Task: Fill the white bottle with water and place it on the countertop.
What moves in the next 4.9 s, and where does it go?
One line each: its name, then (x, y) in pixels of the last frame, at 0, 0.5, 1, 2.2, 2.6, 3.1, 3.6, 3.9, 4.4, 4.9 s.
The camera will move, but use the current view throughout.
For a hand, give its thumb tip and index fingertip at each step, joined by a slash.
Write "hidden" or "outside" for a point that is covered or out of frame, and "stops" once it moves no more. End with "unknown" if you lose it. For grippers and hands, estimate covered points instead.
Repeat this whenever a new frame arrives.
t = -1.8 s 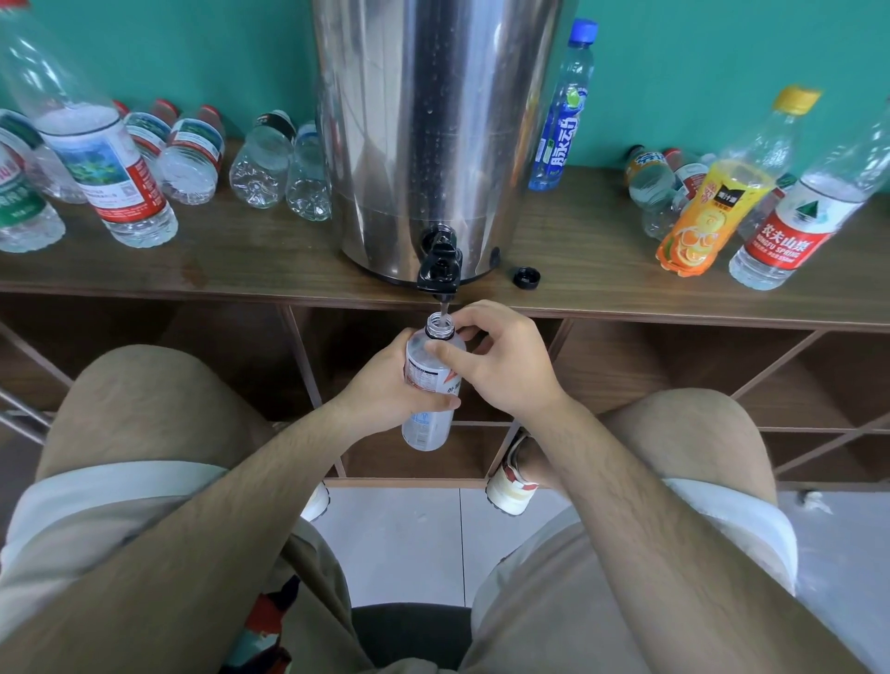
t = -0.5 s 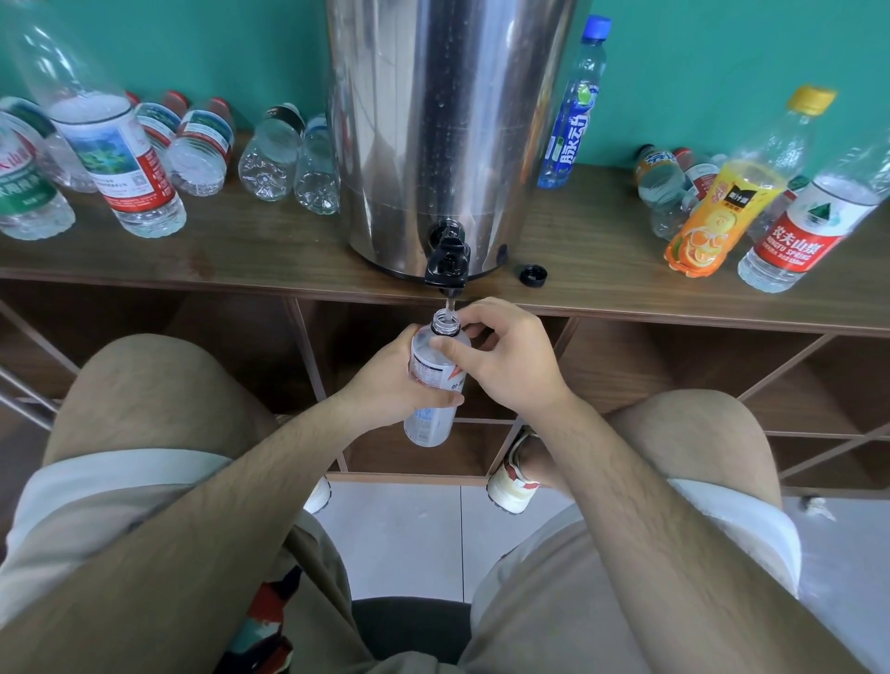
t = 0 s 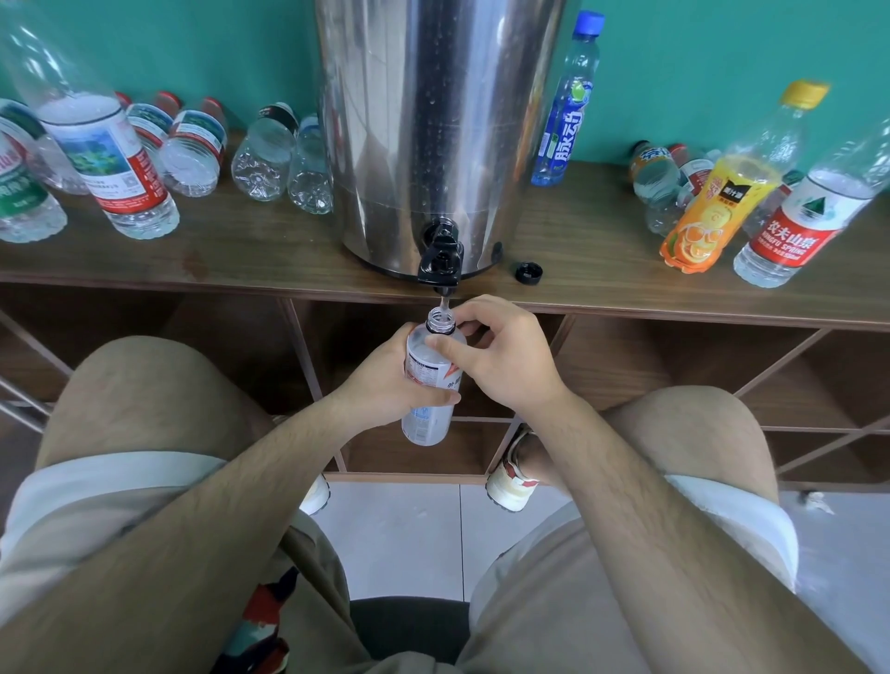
black dispenser tap lever: (439, 267) (439, 267) (439, 267) (439, 267) (439, 267) (439, 267) (439, 267) (439, 267) (439, 267) (443, 249)
right hand: (435, 336)/(442, 321) (436, 339)/(443, 322) (434, 340)/(442, 324) (434, 341)/(444, 326) (436, 340)/(443, 325) (435, 340)/(443, 326) (434, 340)/(442, 324) (434, 339)/(443, 323) (457, 302)/(478, 249) (460, 283)/(446, 259)

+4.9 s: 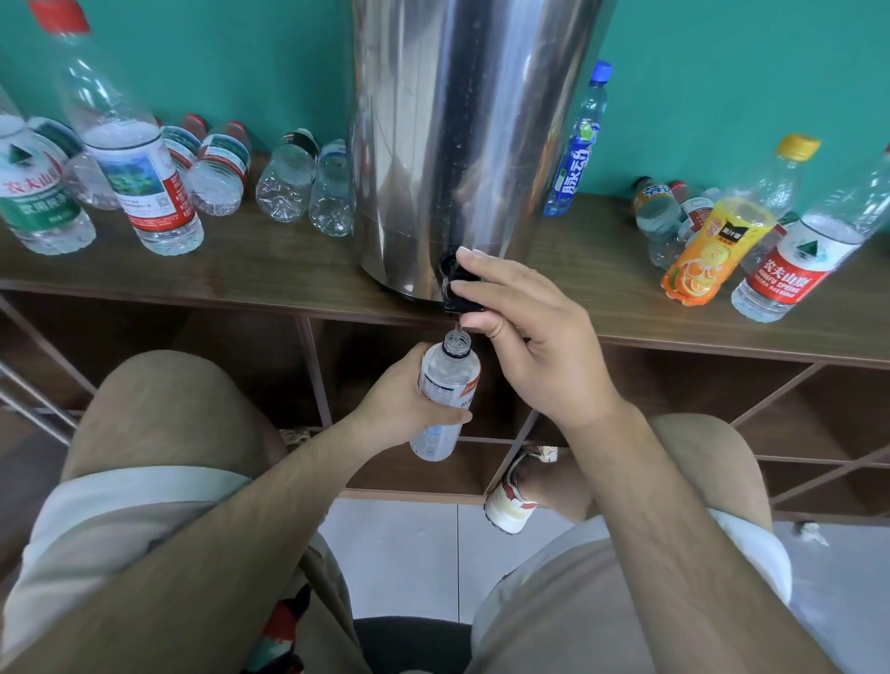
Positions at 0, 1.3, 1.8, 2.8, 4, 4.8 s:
white-label plastic bottle: (445, 396) (450, 403) (460, 420) (473, 432) (488, 427) (628, 222)
black bottle cap: hidden (502, 347) (500, 370) (517, 369) hidden (664, 129)
black dispenser tap lever: (460, 278) (466, 239) stops
left hand: (472, 415)/(454, 356) (477, 425)/(463, 362) (487, 445)/(485, 377) (504, 458)/(503, 384) (529, 449)/(507, 382) (686, 222)/(647, 179)
right hand: (476, 311)/(464, 288) (492, 365)/(497, 318) (510, 378)/(487, 347) (493, 369)/(538, 358) (517, 313)/(562, 354) (596, 260)/(653, 228)

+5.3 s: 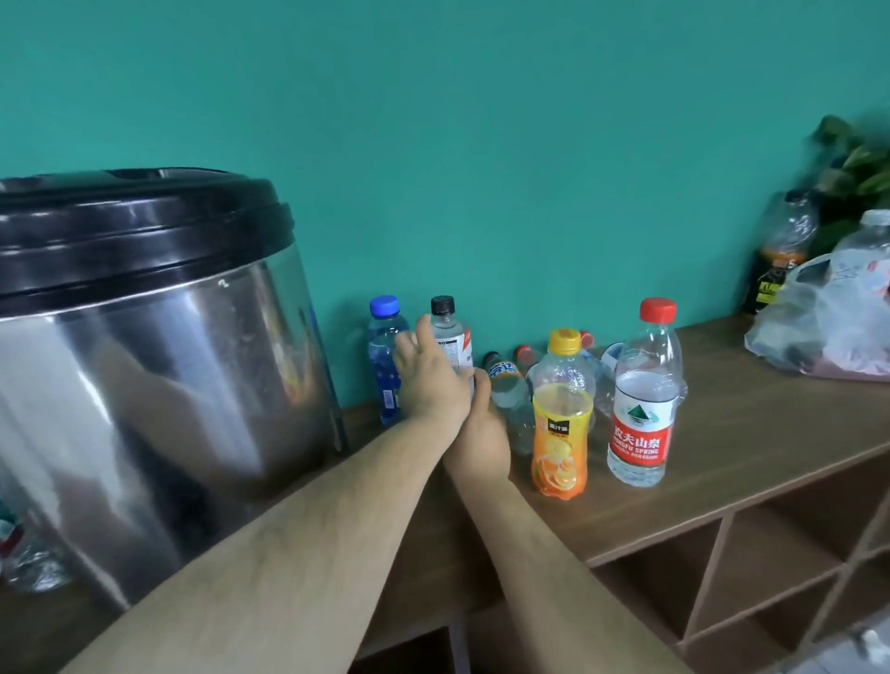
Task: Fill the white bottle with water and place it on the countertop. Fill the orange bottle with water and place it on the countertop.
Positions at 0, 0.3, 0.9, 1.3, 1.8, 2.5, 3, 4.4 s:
white-label plastic bottle: (448, 364) (440, 344) (436, 351) stops
black bottle cap: (442, 304) (435, 290) stops
clear orange-label Fanta bottle: (512, 397) (512, 397) (512, 397) (512, 397) (501, 399) (432, 605) outside outside
black bottle cap: (492, 360) (492, 360) (492, 360) (492, 360) (491, 361) (484, 482) (413, 631) (339, 669)
left hand: (467, 367)/(425, 319) (457, 353)/(442, 330) (514, 400)/(511, 383) (501, 441)/(518, 400) (521, 449)/(520, 430) outside/(388, 665) outside outside
right hand: (450, 407)/(475, 374) (439, 380)/(450, 364) (529, 482)/(539, 458) (538, 480)/(556, 451) (541, 458)/(597, 421) (430, 556)/(468, 531) (371, 633)/outside outside

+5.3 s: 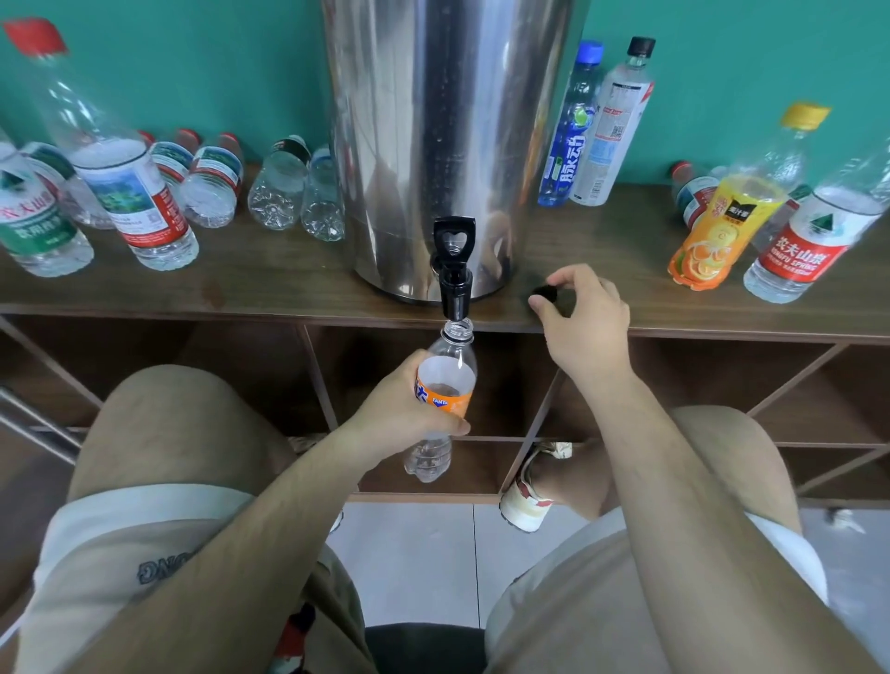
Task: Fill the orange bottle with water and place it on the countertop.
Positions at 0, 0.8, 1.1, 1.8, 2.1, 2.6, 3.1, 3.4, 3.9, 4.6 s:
black dispenser tap lever: (453, 238) (453, 243) (446, 272) (446, 294) stops
right hand: (535, 298)/(547, 286) (446, 259)/(440, 257) (460, 273)/(439, 249) (444, 346)/(455, 330) (442, 344)/(450, 334) (439, 350)/(455, 340) (441, 354)/(451, 346) stops

